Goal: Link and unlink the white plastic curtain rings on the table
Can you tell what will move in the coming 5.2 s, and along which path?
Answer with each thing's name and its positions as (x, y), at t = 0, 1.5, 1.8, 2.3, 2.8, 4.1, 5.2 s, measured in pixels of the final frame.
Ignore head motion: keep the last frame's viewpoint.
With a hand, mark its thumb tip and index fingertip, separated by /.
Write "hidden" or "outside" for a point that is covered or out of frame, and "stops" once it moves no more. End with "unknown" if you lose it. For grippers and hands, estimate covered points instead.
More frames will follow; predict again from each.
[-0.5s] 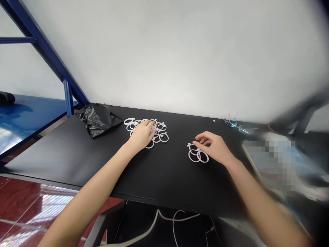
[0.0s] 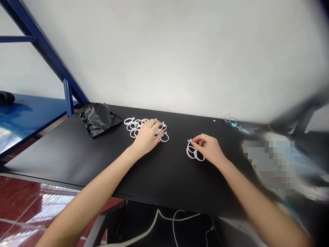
small bunch of white plastic curtain rings: (195, 150) (185, 144) (185, 145) (183, 147) (183, 149) (183, 151) (177, 145)
left hand: (162, 130)/(164, 126) (180, 146)/(177, 150) (180, 147)/(174, 154) (185, 158)/(177, 148) (184, 152)/(187, 143) (184, 152)/(185, 146) (181, 148)/(183, 139)
right hand: (191, 141)/(193, 144) (191, 139)/(193, 136) (192, 140)/(193, 137) (189, 141)/(192, 144) (186, 147)/(183, 145) (182, 148)/(185, 146) (186, 145)/(184, 141)

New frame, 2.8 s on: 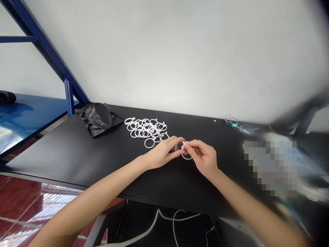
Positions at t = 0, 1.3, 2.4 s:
small bunch of white plastic curtain rings: (184, 149) (184, 151) (177, 145)

